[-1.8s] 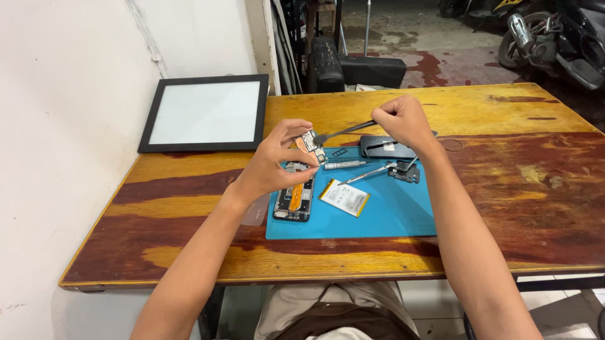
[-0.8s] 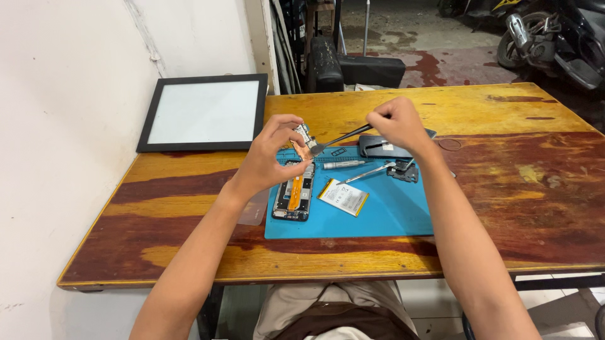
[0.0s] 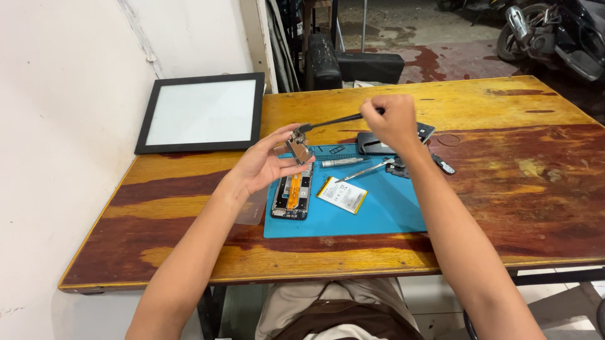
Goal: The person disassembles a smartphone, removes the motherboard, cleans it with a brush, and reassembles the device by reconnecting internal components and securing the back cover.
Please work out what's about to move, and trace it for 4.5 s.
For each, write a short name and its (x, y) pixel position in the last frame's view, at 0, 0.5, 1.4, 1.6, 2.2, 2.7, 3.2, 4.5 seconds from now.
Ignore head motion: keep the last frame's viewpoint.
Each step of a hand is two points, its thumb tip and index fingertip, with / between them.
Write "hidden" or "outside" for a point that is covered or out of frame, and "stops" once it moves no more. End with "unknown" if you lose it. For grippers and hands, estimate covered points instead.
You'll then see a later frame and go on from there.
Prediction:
phone motherboard: (300, 148) (293, 139) (293, 136) (291, 135) (292, 135) (289, 133) (284, 128) (284, 123)
left hand: (288, 132)/(299, 125) (279, 124)/(293, 122) (277, 123)/(291, 117) (275, 121)/(287, 115) (277, 122)/(293, 127) (275, 122)/(290, 123) (278, 120)/(291, 124) (288, 131)/(291, 127)
right hand: (366, 100)/(377, 116) (367, 109)/(382, 120) (368, 107)/(385, 122) (371, 106)/(386, 122) (372, 105)/(388, 120) (372, 100)/(386, 120) (363, 109)/(376, 122) (351, 107)/(366, 126)

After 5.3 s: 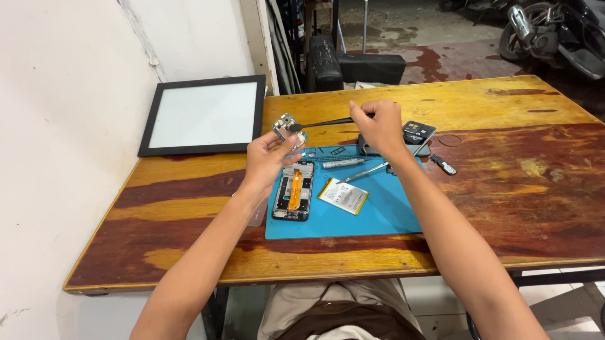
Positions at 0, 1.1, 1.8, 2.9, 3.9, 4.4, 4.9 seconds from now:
phone motherboard: (290, 131) (282, 128) (279, 126) (281, 119) (289, 126) (290, 130) (297, 130)
black cleaning brush: (331, 122) (335, 136) (329, 127) (336, 120) (326, 133) (326, 131) (337, 116)
left hand: (297, 137)/(299, 133) (288, 130)/(291, 128) (279, 127)/(290, 123) (276, 123)/(293, 115) (272, 122)/(298, 123) (275, 124)/(298, 127) (281, 124)/(304, 128)
right hand: (352, 104)/(371, 125) (353, 119)/(365, 129) (354, 111)/(367, 123) (357, 97)/(378, 119) (343, 113)/(359, 128) (346, 110)/(359, 125) (354, 97)/(373, 121)

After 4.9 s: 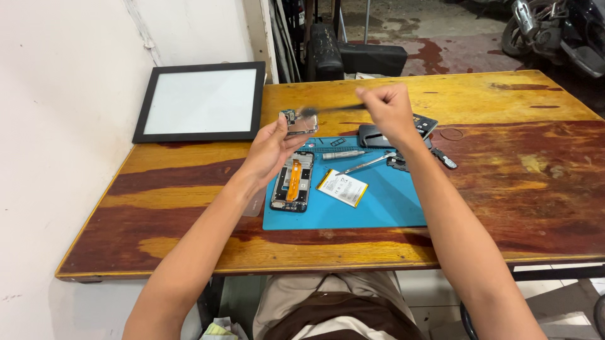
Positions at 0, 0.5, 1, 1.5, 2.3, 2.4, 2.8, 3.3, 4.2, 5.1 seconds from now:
phone motherboard: (299, 122) (282, 128) hidden hidden hidden hidden hidden hidden hidden hidden
black cleaning brush: (340, 109) (336, 122) (338, 136) (342, 132) (355, 102) (360, 97) (343, 125) (359, 113) (356, 109) (352, 110)
phone frame with orange flex cable: (292, 181) (292, 181) (292, 181) (296, 185) (308, 176) (309, 175) (307, 177) (311, 176) (313, 175) (308, 172)
left hand: (284, 115)/(306, 120) (278, 123)/(285, 119) (292, 162)/(281, 149) (295, 174)/(298, 137) (319, 149)/(325, 125) (318, 151)/(325, 127) (321, 152)/(329, 144) (327, 153)/(336, 146) (327, 154)/(333, 142) (323, 149)/(330, 141)
right hand: (358, 89)/(377, 115) (354, 104)/(379, 124) (349, 125)/(371, 138) (352, 121)/(374, 134) (371, 86)/(387, 114) (375, 86)/(392, 110) (366, 105)/(382, 117) (377, 91)/(393, 110) (374, 87)/(394, 108) (383, 91)/(395, 104)

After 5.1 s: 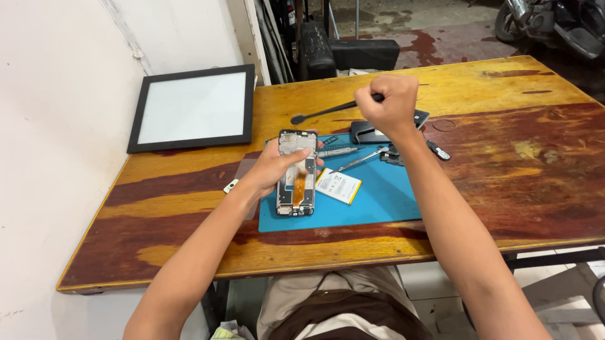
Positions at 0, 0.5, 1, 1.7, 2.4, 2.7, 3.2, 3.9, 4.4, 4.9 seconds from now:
black cleaning brush: (337, 108) (353, 88) (338, 104) (335, 110) (332, 113) (330, 114) (332, 115) (330, 117) (341, 91) (326, 105)
phone frame with orange flex cable: (297, 173) (288, 158) (271, 141) (256, 144) (256, 147) (277, 149) (283, 157) stops
left hand: (311, 149)/(318, 140) (301, 139)/(302, 121) (287, 133)/(293, 131) (286, 132)/(292, 117) (282, 131)/(285, 125) (293, 131)/(286, 117) (295, 138)/(300, 119) (295, 137)/(288, 106) (292, 134)/(285, 106) (292, 135)/(283, 107)
right hand: (366, 86)/(378, 99) (385, 73)/(391, 91) (365, 87)/(374, 100) (359, 92)/(372, 106) (356, 95)/(365, 107) (354, 94)/(364, 106) (354, 96)/(361, 107) (351, 97)/(360, 108) (361, 72)/(381, 99) (338, 90)/(362, 107)

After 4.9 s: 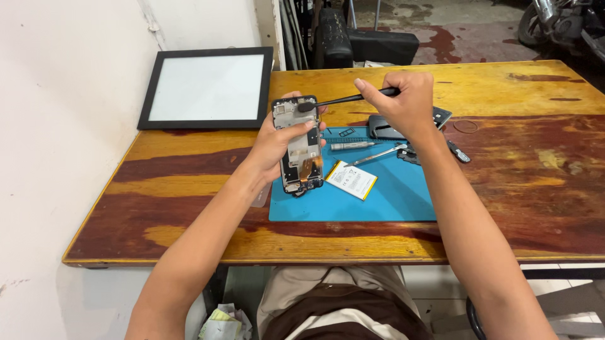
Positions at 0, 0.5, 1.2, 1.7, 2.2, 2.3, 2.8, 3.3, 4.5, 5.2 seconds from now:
black cleaning brush: (348, 98) (342, 102) (355, 83) (355, 87) (356, 102) (358, 92) (359, 105) (357, 96) (366, 107) (367, 106)
left hand: (310, 126)/(303, 96) (308, 124)/(300, 94) (312, 127)/(305, 96) (315, 129)/(309, 102) (319, 131)/(311, 108) (320, 132)/(315, 109) (312, 130)/(305, 104) (312, 129)/(304, 101) (312, 137)/(308, 106) (265, 93)/(312, 104)
right hand: (362, 82)/(386, 103) (356, 86)/(383, 104) (372, 65)/(392, 98) (373, 68)/(394, 99) (380, 83)/(397, 101) (383, 75)/(401, 98) (382, 83)/(403, 97) (383, 74)/(405, 93) (385, 82)/(412, 96) (387, 84)/(410, 100)

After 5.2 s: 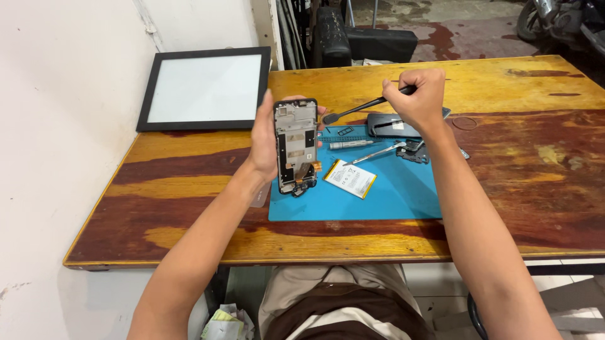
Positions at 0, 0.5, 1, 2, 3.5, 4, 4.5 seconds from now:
black cleaning brush: (369, 104) (329, 130) (330, 110) (318, 119) (350, 119) (353, 110) (347, 116)
phone frame with orange flex cable: (297, 145) (300, 146) (283, 156) (275, 158) (312, 145) stops
left hand: (266, 92)/(313, 103) (272, 96)/(307, 96) (269, 92)/(282, 119) (267, 95)/(272, 117) (312, 93)/(311, 108) stops
right hand: (388, 81)/(412, 98) (343, 103)/(375, 116) (351, 84)/(376, 111) (341, 94)/(363, 114) (366, 101)/(383, 109) (374, 91)/(393, 103) (365, 89)/(381, 95)

